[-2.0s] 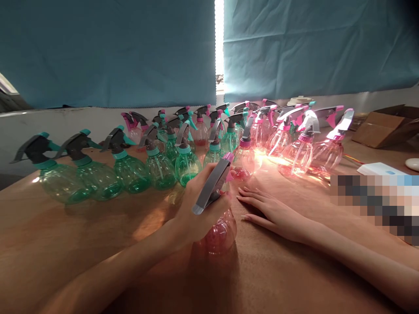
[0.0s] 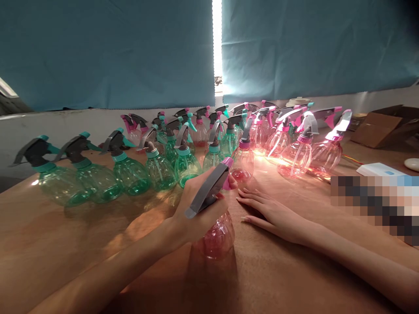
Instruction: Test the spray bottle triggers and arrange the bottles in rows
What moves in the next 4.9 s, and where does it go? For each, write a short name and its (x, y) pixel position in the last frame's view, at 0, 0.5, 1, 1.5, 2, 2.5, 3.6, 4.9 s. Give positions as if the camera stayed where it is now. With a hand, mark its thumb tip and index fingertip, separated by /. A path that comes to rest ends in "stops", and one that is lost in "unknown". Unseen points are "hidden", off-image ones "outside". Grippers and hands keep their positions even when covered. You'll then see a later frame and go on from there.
pink spray bottle with grey trigger head: (215, 218) (217, 215) (218, 215) (218, 215) (220, 213) (219, 214) (217, 214) (284, 174)
left hand: (224, 201)/(232, 191) (229, 199)/(233, 183) (230, 198)/(234, 171) (232, 204)/(242, 173) (230, 205)/(236, 176) (229, 203)/(230, 185) (227, 197)/(232, 179) (300, 178)/(280, 149)
right hand: (244, 221)/(235, 200) (243, 221)/(235, 199) (243, 221)/(235, 200) (244, 220)/(235, 199) (244, 221)/(236, 199) (243, 221)/(236, 200) (244, 221)/(235, 201) (280, 191)/(283, 168)

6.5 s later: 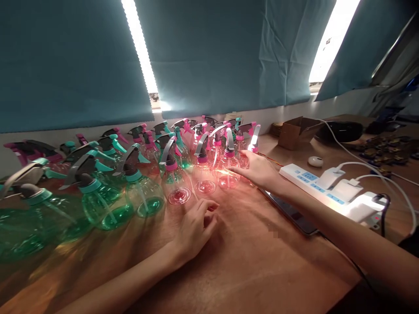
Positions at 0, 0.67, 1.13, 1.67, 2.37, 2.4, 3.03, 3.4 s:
pink spray bottle with grey trigger head: (229, 164) (236, 182) (173, 244) (86, 282) (50, 308) (48, 309) (60, 300) (60, 300)
left hand: (215, 215)/(217, 212) (211, 214)/(214, 210) (182, 228)/(175, 192) (96, 246)/(98, 231) (84, 263)/(98, 244) (84, 264)/(92, 249) (95, 255)/(112, 219) (93, 256)/(107, 231)
right hand: (228, 168)/(238, 154) (230, 181)/(237, 168) (165, 253)/(182, 226) outside/(119, 256) (159, 282)/(159, 240) (159, 281)/(159, 239) (161, 275)/(159, 239) (162, 271)/(160, 237)

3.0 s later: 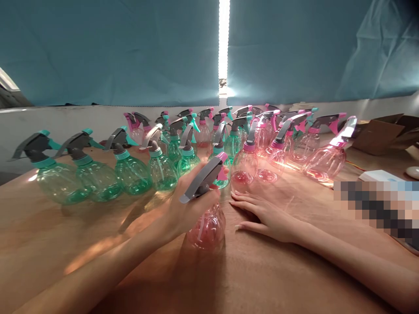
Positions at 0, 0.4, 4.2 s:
left hand: (216, 191)/(226, 168) (215, 191)/(222, 177) (214, 192)/(219, 181)
right hand: (239, 229)/(229, 202) (239, 227)/(229, 201) (240, 220)/(230, 202)

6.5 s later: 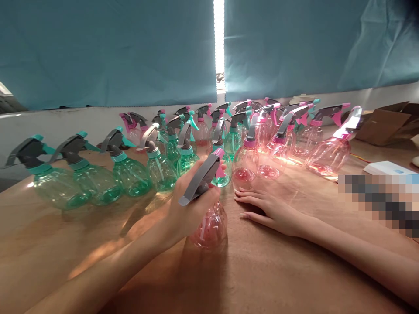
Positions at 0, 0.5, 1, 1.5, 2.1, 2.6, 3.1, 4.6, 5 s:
left hand: (217, 189)/(219, 177) (217, 189)/(217, 183) (218, 188)/(223, 176) (217, 188)/(223, 176) (220, 183)/(220, 179) (225, 186)/(225, 162) (218, 190)/(223, 174) (221, 187)/(229, 161) (219, 187)/(225, 160)

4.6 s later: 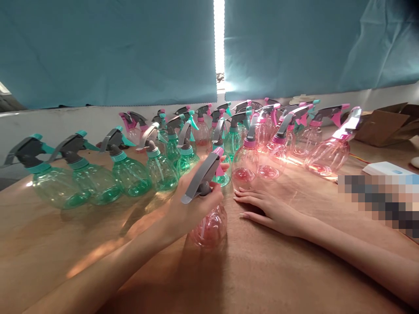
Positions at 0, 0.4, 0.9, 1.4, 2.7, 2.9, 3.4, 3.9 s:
pink spray bottle with grey trigger head: (208, 208) (208, 209) (207, 208) (208, 209) (223, 210) (239, 213) (302, 192) (308, 154)
left hand: (221, 187)/(230, 161) (220, 187)/(225, 160) (220, 186)/(224, 158) (218, 188)/(225, 166) (238, 191)/(239, 171) (257, 197)/(255, 172) (344, 189)/(316, 151) (297, 192)/(298, 181)
right hand: (242, 218)/(231, 200) (243, 218)/(232, 200) (243, 218)/(232, 200) (242, 218)/(232, 200) (241, 247)/(230, 203) (250, 256)/(243, 200) (303, 219)/(301, 186) (307, 166)/(315, 150)

